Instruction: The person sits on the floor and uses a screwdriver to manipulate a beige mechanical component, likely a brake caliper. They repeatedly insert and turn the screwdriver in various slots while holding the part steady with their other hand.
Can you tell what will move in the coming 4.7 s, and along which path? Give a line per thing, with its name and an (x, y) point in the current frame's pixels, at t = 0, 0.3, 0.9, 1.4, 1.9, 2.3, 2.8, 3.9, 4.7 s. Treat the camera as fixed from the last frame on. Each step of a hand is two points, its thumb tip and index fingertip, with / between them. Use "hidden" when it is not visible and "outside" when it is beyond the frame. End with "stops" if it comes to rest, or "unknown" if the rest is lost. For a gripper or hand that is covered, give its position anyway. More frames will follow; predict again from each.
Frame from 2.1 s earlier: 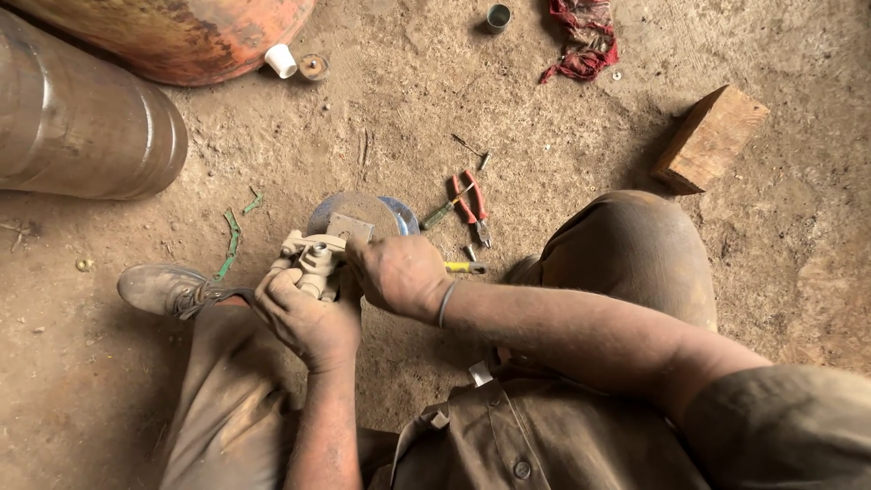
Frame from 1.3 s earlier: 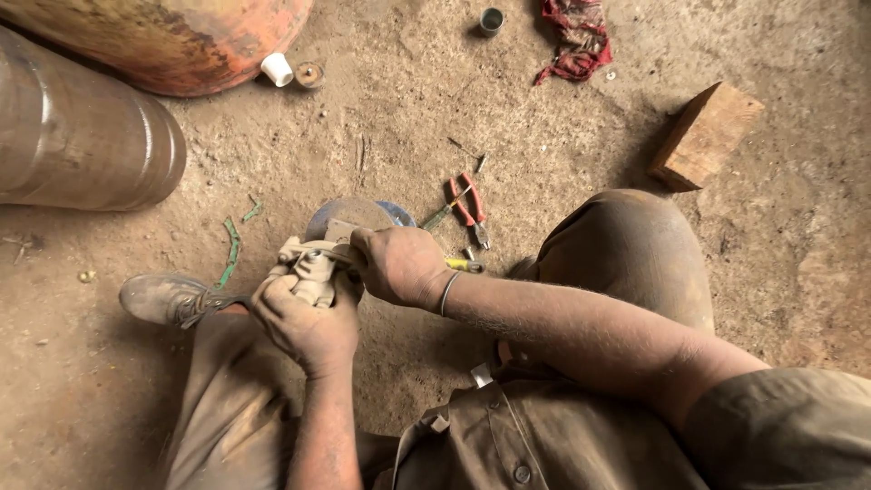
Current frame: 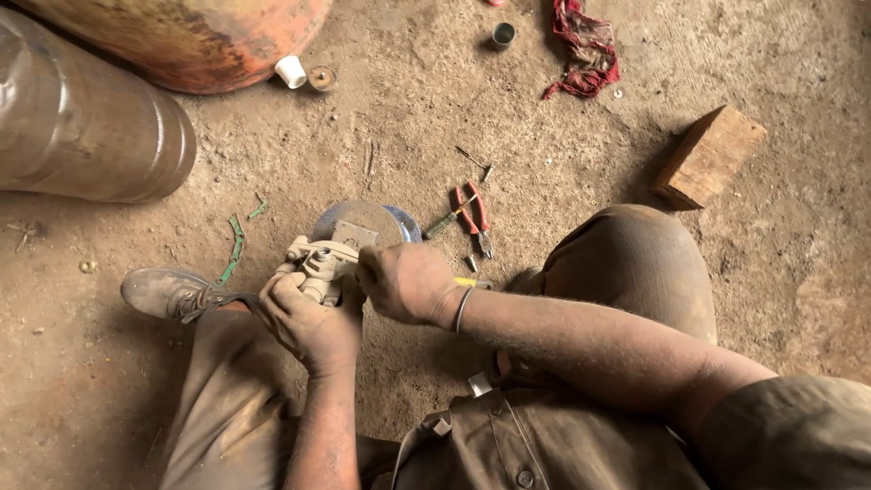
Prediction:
dusty beige mechanical component: (323, 269) (326, 267) (323, 284) (313, 265) (326, 262) (323, 257) (335, 254) stops
yellow-handled flat screwdriver: (411, 274) (404, 269) (409, 241) (412, 278) (418, 260) (411, 249) hidden (425, 255) (430, 258)
left hand: (345, 273)/(297, 274) (353, 280)/(300, 271) (309, 292)/(298, 268) (257, 271)/(280, 252) (272, 266)/(287, 254) (270, 267)/(272, 255) (319, 236)/(283, 222) (309, 220)/(297, 223) (307, 223)/(297, 226)
right hand: (354, 270)/(377, 274) (369, 259)/(379, 256) (377, 220)/(386, 221) (362, 252)/(371, 261) (375, 254)/(395, 265) (370, 246)/(384, 249) (409, 294)/(454, 289) (407, 262)/(425, 271) (394, 251)/(413, 267)

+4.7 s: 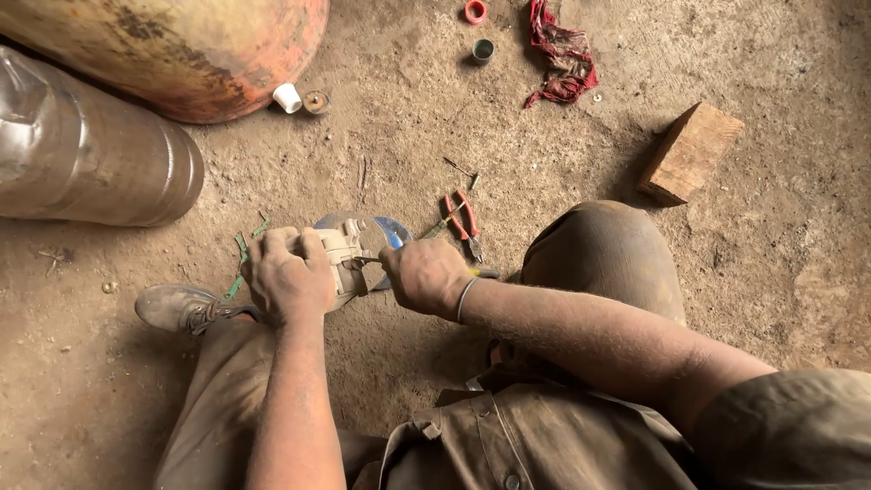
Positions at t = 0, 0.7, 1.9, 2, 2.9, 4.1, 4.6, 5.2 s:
yellow-handled flat screwdriver: (426, 265) (425, 267) (421, 275) (422, 275) (410, 282) (426, 279) (412, 274) (409, 285)
right hand: (391, 261)/(411, 275) (389, 268)/(409, 274) (378, 278)/(404, 288) (375, 277)/(405, 291) (378, 278)/(410, 301) (385, 282)/(415, 297) (376, 273)/(404, 283) (372, 286)/(390, 290)

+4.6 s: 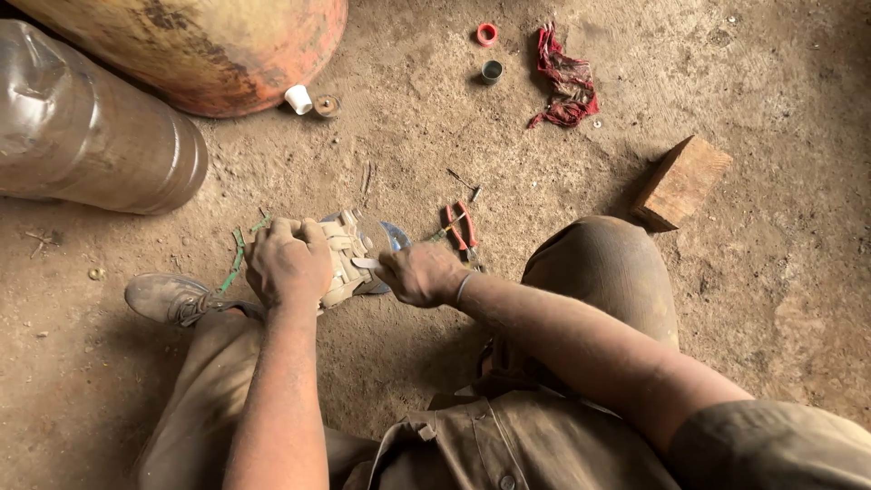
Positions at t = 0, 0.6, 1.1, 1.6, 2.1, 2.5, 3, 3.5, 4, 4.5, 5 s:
yellow-handled flat screwdriver: (412, 272) (408, 282) (405, 275) (405, 275) (410, 269) (423, 262) (419, 254) (417, 251) (417, 248) (414, 244) (416, 253)
right hand: (378, 268)/(403, 280) (372, 280)/(389, 287) (372, 269)/(383, 277) (368, 271)/(365, 259) (375, 259)/(395, 277) (383, 252)/(410, 279) (394, 256)/(403, 264) (392, 251)/(401, 258) (388, 254)/(404, 271) (393, 255)/(406, 268) (378, 260)/(399, 274)

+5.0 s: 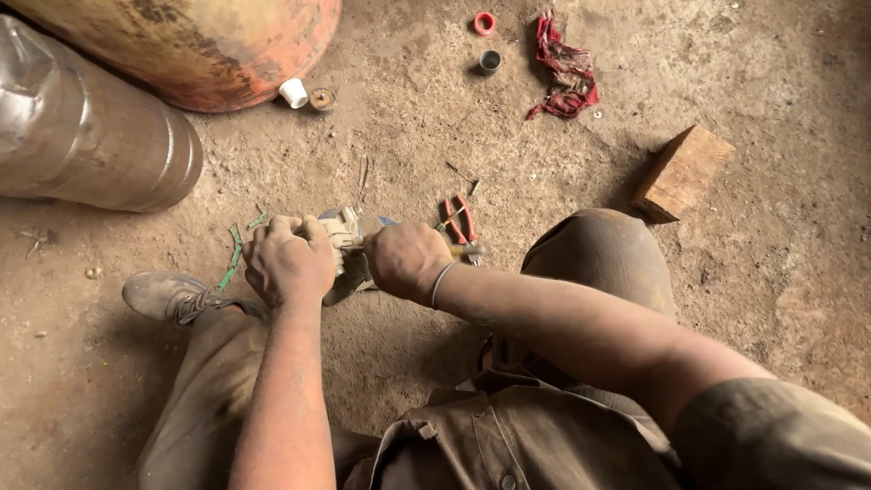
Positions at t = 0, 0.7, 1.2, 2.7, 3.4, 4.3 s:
yellow-handled flat screwdriver: (414, 249) (424, 257) (425, 254) (424, 255) (434, 249) (442, 265)
right hand: (376, 256)/(397, 271) (391, 265)/(411, 276) (395, 260)/(410, 269) (395, 268)/(412, 273) (401, 270)/(414, 277) (405, 288)/(428, 294)

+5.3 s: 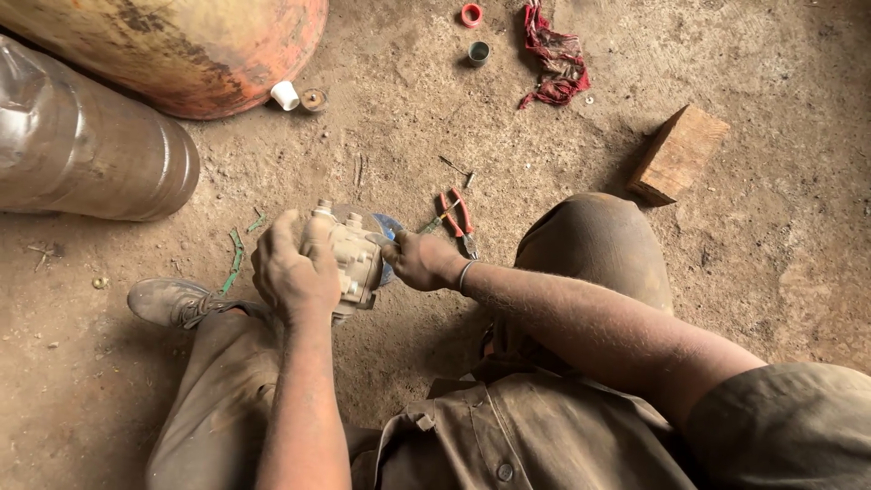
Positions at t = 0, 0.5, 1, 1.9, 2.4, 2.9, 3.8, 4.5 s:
yellow-handled flat screwdriver: (425, 259) (415, 246) (421, 225) (421, 219) (424, 225) (421, 218) (422, 254) (429, 239)
left hand: (316, 224)/(294, 215) (287, 226)/(286, 234) (306, 222)/(309, 232) (303, 218)/(305, 227) (303, 220)/(308, 228) (303, 222)/(309, 231) (298, 222)/(305, 228) (301, 219)/(303, 225)
right hand: (384, 249)/(397, 238) (375, 235)/(386, 226) (377, 227)/(396, 238) (382, 230)/(399, 239) (386, 232)/(402, 244) (383, 227)/(401, 238) (374, 257)/(396, 266) (380, 243)/(401, 252)

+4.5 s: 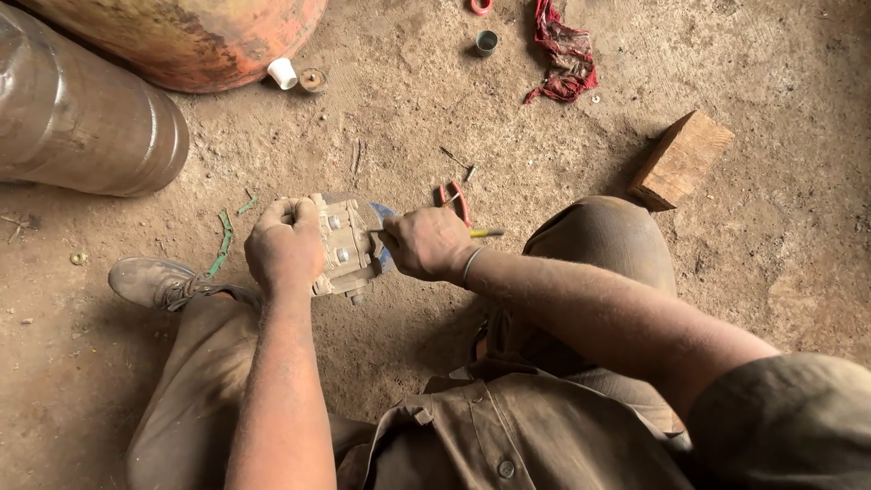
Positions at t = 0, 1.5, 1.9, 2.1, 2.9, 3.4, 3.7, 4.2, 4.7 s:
right hand: (383, 234)/(404, 243) (390, 240)/(400, 239) (395, 244)/(414, 247) (392, 248)/(403, 243) (389, 251)/(411, 250) (393, 248)/(423, 249) (386, 252)/(409, 247) (390, 247)/(412, 247) (384, 258)/(411, 255)

